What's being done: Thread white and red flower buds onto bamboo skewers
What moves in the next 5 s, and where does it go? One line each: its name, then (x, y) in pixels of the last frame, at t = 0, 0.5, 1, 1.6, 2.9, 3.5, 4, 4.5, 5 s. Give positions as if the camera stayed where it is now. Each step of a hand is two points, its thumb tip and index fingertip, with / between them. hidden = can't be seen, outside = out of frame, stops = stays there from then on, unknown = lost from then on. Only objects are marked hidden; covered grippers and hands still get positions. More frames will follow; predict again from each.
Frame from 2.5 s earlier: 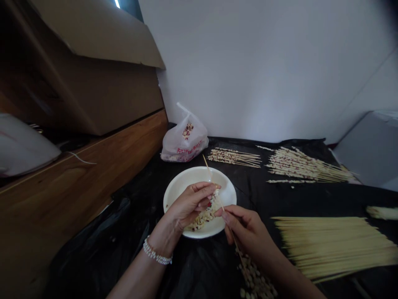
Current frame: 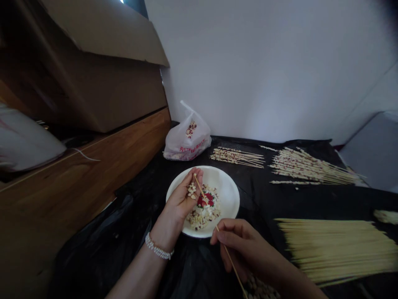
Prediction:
bamboo skewer with flower buds: (220, 235) (220, 235) (220, 235) (220, 235) (222, 233) (226, 215) (225, 214) (224, 216) (218, 235)
handful of flower buds: (192, 191) (192, 190) (191, 190) (191, 190) (195, 198) (200, 208) (198, 191) (197, 191) (194, 189)
left hand: (194, 179)/(193, 170) (193, 180)/(189, 168) (193, 178)/(190, 168) (194, 176)/(191, 167) (199, 174)/(198, 174) (217, 188)/(219, 188) (199, 186)/(199, 174) (201, 182)/(200, 170) (196, 182)/(195, 170)
right hand: (213, 230)/(212, 244) (212, 230)/(211, 245) (213, 230)/(212, 245) (212, 230)/(212, 244) (212, 226)/(215, 240) (219, 213)/(219, 227) (218, 213)/(215, 225) (218, 216)/(218, 231) (209, 229)/(210, 244)

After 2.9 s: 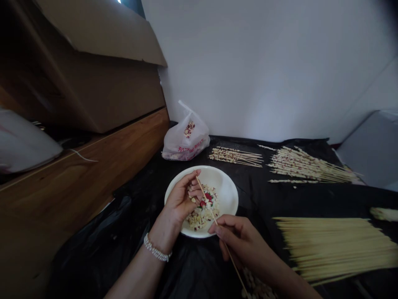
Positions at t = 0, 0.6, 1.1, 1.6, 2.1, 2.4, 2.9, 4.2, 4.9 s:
bamboo skewer with flower buds: (220, 233) (224, 214) (223, 213) (222, 216) (216, 235) stops
handful of flower buds: (193, 198) (198, 207) (196, 191) (196, 190) (193, 189) (193, 189) hidden hidden (192, 189)
left hand: (197, 174)/(196, 174) (215, 188)/(217, 187) (197, 186)/(198, 174) (199, 182)/(198, 169) (195, 182)/(194, 170) (198, 186)/(198, 171) unknown
right hand: (210, 226)/(213, 239) (217, 213)/(217, 226) (216, 212)/(213, 224) (215, 215)/(216, 231) (207, 229)/(208, 243) stops

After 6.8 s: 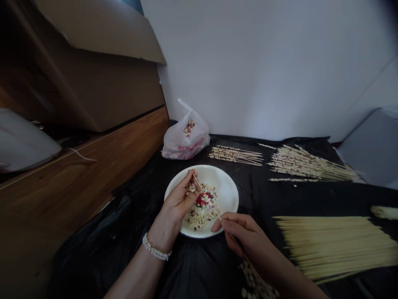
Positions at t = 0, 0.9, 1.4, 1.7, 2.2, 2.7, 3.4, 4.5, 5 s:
bamboo skewer with flower buds: (225, 227) (224, 220) (225, 214) (226, 215) (223, 223) (219, 234) stops
handful of flower buds: (190, 189) (199, 192) (204, 196) (196, 190) (195, 191) (192, 189) (192, 190) hidden (192, 189)
left hand: (199, 191)/(193, 170) (208, 184)/(209, 180) (213, 182)/(212, 183) (202, 181)/(206, 173) (201, 183)/(202, 174) (197, 181)/(198, 169) (195, 179)/(196, 169) unknown
right hand: (219, 218)/(214, 234) (219, 215)/(214, 228) (221, 210)/(217, 224) (220, 209)/(214, 222) (216, 217)/(212, 232) (211, 228)/(209, 245) stops

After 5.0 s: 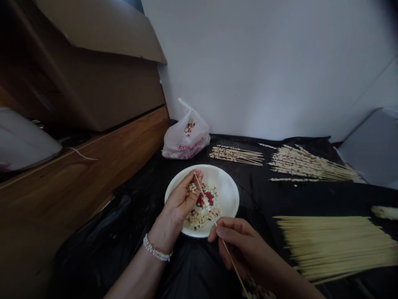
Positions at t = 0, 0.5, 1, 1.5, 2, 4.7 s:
bamboo skewer with flower buds: (220, 233) (222, 232) (222, 233) (222, 233) (222, 232) (224, 223)
handful of flower buds: (192, 189) (190, 188) (191, 189) (191, 188) (191, 189) (201, 196)
left hand: (200, 183)/(198, 169) (200, 185)/(199, 171) (199, 189)/(196, 171) (199, 190)/(195, 171) (199, 189)/(195, 171) (214, 183)/(213, 183)
right hand: (212, 225)/(209, 242) (215, 223)/(211, 241) (214, 222)/(209, 239) (214, 221)/(209, 239) (213, 222)/(208, 238) (216, 215)/(213, 230)

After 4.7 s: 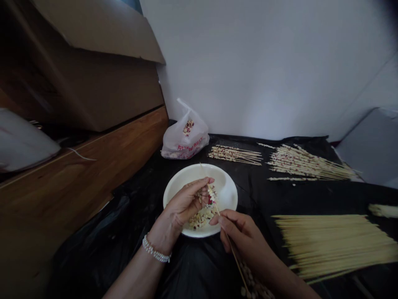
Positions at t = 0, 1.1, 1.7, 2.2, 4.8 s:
bamboo skewer with flower buds: (223, 223) (223, 223) (219, 233) stops
handful of flower buds: (200, 196) (195, 190) (193, 189) (192, 189) hidden
left hand: (212, 183)/(211, 183) (198, 180)/(202, 174) (199, 189)/(197, 170) (194, 181)/(194, 168) unknown
right hand: (215, 215)/(212, 229) (215, 215)/(212, 229) (210, 224)/(207, 239) stops

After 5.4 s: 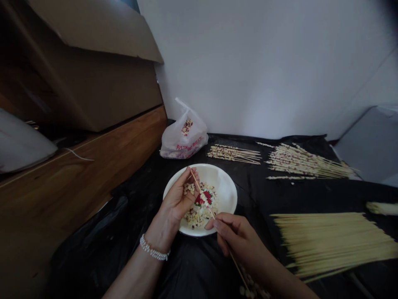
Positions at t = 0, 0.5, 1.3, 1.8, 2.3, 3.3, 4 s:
bamboo skewer with flower buds: (219, 228) (223, 228) (224, 217) (220, 223) (220, 228) (218, 232) (217, 232)
handful of flower buds: (189, 189) (193, 191) (197, 193) (190, 191) stops
left hand: (192, 171)/(193, 170) (200, 176)/(205, 176) (204, 185)/(206, 172) (194, 176)/(197, 171) (200, 190)/(195, 170) (196, 181)/(193, 166) (195, 178)/(193, 169)
right hand: (210, 220)/(208, 236) (214, 217)/(210, 230) (217, 210)/(212, 222) (213, 215)/(210, 229) (210, 218)/(208, 234) (209, 222)/(205, 237) (209, 222)/(205, 236)

